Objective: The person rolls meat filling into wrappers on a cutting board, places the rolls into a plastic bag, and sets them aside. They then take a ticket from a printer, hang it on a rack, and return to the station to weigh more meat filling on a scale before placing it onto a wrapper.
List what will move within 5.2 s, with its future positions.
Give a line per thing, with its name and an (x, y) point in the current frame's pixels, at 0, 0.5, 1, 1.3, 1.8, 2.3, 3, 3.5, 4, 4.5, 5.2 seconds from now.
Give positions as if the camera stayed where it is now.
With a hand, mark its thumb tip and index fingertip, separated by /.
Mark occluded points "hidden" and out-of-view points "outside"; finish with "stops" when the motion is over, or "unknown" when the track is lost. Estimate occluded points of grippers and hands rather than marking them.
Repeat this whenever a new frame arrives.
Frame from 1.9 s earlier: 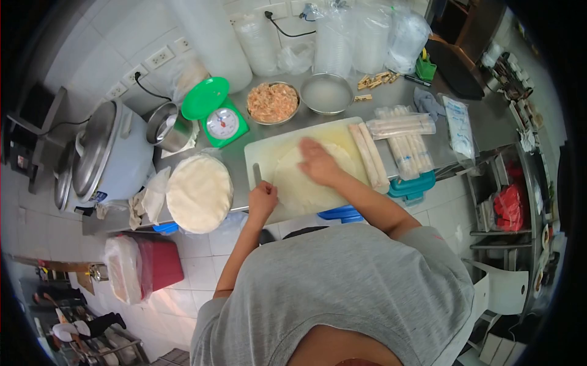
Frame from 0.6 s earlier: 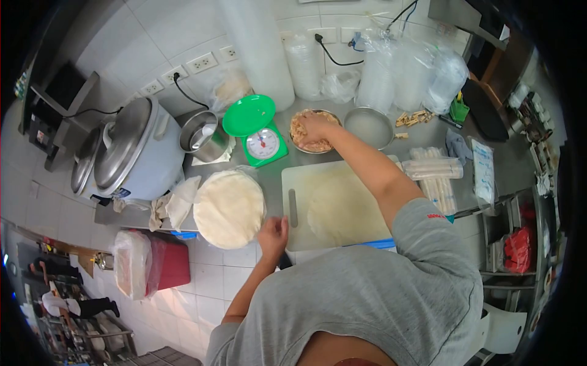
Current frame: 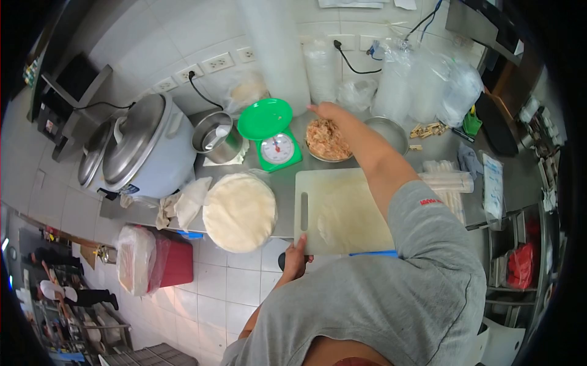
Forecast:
portion of minced meat filling: hidden hidden hidden hidden hidden (309, 143) (277, 99) (264, 117) (264, 117) (257, 121) (356, 215)
left hand: (303, 234)/(307, 239) (292, 233)/(283, 244) (313, 153)/(315, 158) (311, 149)/(311, 154) (309, 151)/(312, 155) (307, 148)/(310, 152) (261, 184)/(254, 181) (250, 196)/(243, 194) (253, 196)/(245, 193) (256, 196)/(248, 193) (271, 201)/(261, 196)
right hand: (304, 107)/(318, 110) (295, 107)/(302, 118) (304, 122)/(307, 131) (318, 115)/(317, 114) (317, 150)/(309, 135) (319, 148)/(313, 140) (276, 108)/(278, 99) (270, 97)/(270, 96) (311, 127)/(313, 121) (251, 129)/(255, 119) (349, 198)/(346, 189)

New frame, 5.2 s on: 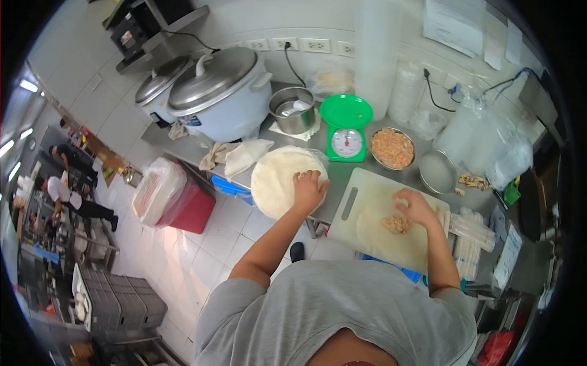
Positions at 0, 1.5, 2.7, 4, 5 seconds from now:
left hand: (326, 182)/(319, 175) (391, 239)/(399, 214) (387, 235)/(392, 224) (374, 236)/(382, 207) (370, 274)/(359, 255)
right hand: (395, 207)/(395, 199) (404, 235)/(407, 218) (392, 232)/(393, 225) (386, 231)/(395, 210) unknown

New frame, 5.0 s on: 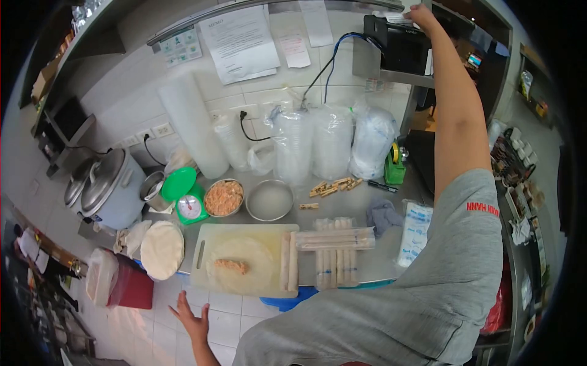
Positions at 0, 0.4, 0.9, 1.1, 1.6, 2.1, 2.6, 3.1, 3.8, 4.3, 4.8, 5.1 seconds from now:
white printed order ticket: (400, 17) (395, 204) (474, 286) (520, 258) hidden hidden hidden hidden hidden hidden hidden hidden
white printed order ticket: hidden (354, 181) (362, 317) (325, 350) (419, 316) outside outside outside hidden outside hidden hidden
left hand: (207, 306)/(182, 292) (300, 306)/(287, 242) (361, 323)/(349, 306) (330, 357)/(320, 347) (423, 320)/(411, 319) outside outside outside unknown
right hand: (403, 10)/(411, 7) (410, 213)/(410, 210) (482, 286)/(481, 286) (526, 261)/(525, 259) unknown

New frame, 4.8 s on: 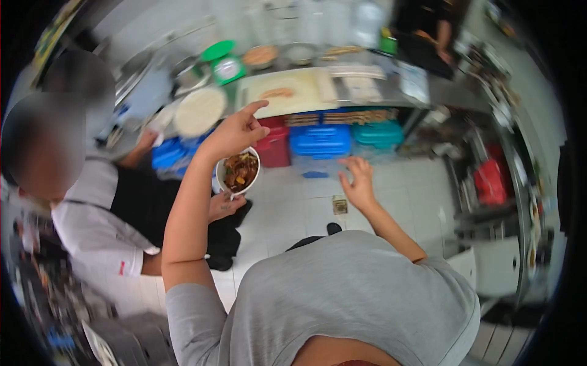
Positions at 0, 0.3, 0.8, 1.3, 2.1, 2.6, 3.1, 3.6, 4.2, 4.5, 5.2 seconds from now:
portion of minced meat filling: (277, 93) (277, 93) (277, 93) (277, 93) (278, 93) (274, 95) (262, 97) (260, 98) (266, 97) (272, 97) (277, 97)
left hand: (267, 136)/(267, 111) (377, 169)/(375, 144) (405, 115)/(394, 90) (374, 149)/(360, 139) (274, 99)/(273, 86) (271, 99)/(271, 93) (261, 98)/(261, 92) (257, 99)/(257, 98) (262, 102)/(264, 93) (264, 100)/(267, 93) (281, 102)/(282, 95)
right hand: (344, 174)/(343, 163) (405, 208)/(408, 203) (417, 187)/(419, 184) (376, 133)/(376, 126) (285, 100)/(282, 89) (276, 97)/(275, 91) (268, 99)/(269, 95) (260, 97)/(262, 96) (268, 100)/(270, 96) (275, 101)/(277, 95) (281, 102)/(285, 95)

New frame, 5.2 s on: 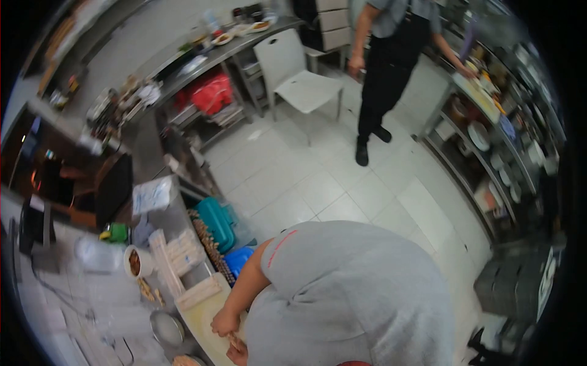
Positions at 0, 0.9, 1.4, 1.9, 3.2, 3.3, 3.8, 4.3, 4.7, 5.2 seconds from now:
portion of minced meat filling: (233, 339) (227, 334) (218, 337) (220, 338) (223, 340) (225, 339) (224, 339) (224, 339) (223, 336) (220, 329)
left hand: (239, 334)/(229, 336) (236, 333)/(230, 335) (231, 329)/(225, 330) (228, 326)/(222, 329) (243, 344)/(228, 350) (246, 348)/(236, 351) (236, 338)/(229, 340) (232, 336)/(226, 338) (231, 331)/(225, 332) (228, 326)/(222, 328)
right hand: (238, 333)/(227, 332) (233, 331)/(229, 328) (226, 324)/(222, 328) (228, 320)/(221, 325) (224, 314)/(217, 319) (224, 313)/(217, 318) (224, 321)/(218, 324) (228, 327)/(222, 328) (229, 327)/(223, 330) (224, 317)/(217, 321)

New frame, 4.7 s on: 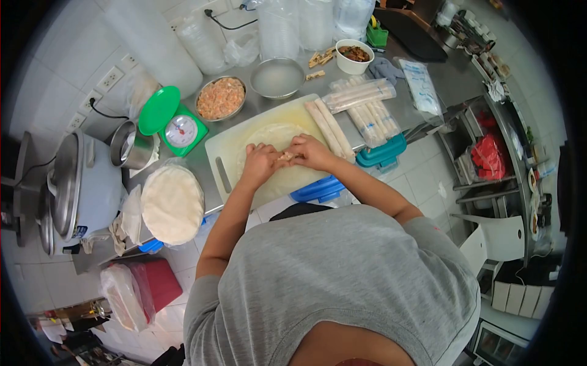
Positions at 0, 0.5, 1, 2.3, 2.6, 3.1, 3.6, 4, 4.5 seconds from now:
left hand: (286, 165)/(283, 156) (294, 164)/(289, 154) (306, 157)/(301, 150) (256, 178)/(253, 175) (243, 141)/(241, 140) (272, 158)/(269, 145) (271, 167)/(265, 156) (277, 166)/(273, 155) (259, 172)/(253, 163)
right hand: (291, 163)/(287, 155) (304, 159)/(299, 150) (311, 152)/(309, 148) (299, 174)/(296, 166) (286, 166)/(279, 154) (283, 156)/(277, 144) (287, 160)/(284, 150) (282, 164)/(278, 153) (298, 159)/(297, 147)

